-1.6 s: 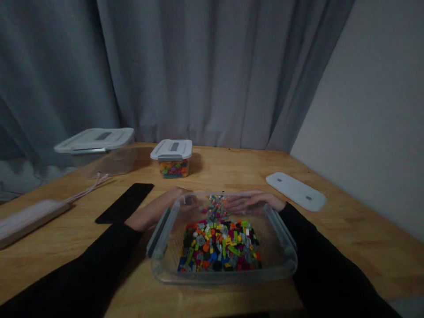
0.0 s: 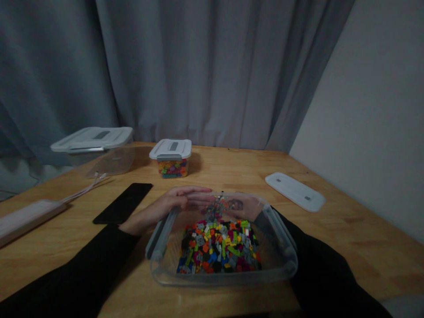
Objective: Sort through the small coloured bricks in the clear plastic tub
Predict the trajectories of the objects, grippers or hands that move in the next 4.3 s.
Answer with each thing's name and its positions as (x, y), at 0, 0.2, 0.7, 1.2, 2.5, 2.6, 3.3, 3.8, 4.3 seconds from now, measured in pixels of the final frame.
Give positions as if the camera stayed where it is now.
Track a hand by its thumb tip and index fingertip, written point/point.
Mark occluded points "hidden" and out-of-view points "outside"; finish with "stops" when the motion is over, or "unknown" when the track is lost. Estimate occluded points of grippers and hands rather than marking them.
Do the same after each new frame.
pinch of grey and white bricks: hidden hidden hidden hidden hidden hidden hidden (242, 176) (233, 204)
right hand: (225, 213)/(224, 205) (225, 211)/(225, 205) (234, 196)/(235, 193) (237, 205)/(234, 198) (221, 211)/(216, 204) (221, 210)/(217, 204) (225, 204)/(225, 200) (241, 182)/(241, 175) (235, 210)/(232, 201)

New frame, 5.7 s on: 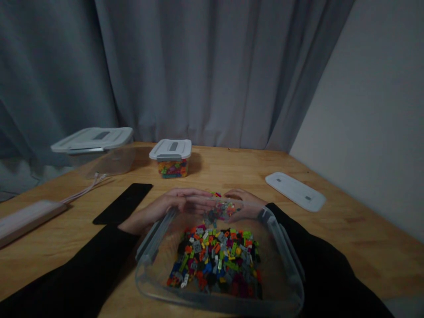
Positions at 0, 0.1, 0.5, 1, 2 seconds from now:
right hand: (230, 223)/(223, 198) (229, 220)/(223, 199) (226, 210)/(226, 203) (229, 209)/(231, 208) (242, 222)/(237, 214)

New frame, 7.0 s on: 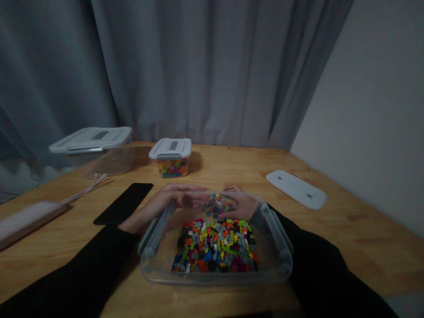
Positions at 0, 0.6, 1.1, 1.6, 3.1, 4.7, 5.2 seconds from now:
right hand: (221, 217)/(218, 196) (221, 211)/(218, 204) (222, 209)/(217, 205) (224, 210)/(217, 206) (241, 216)/(236, 203) unknown

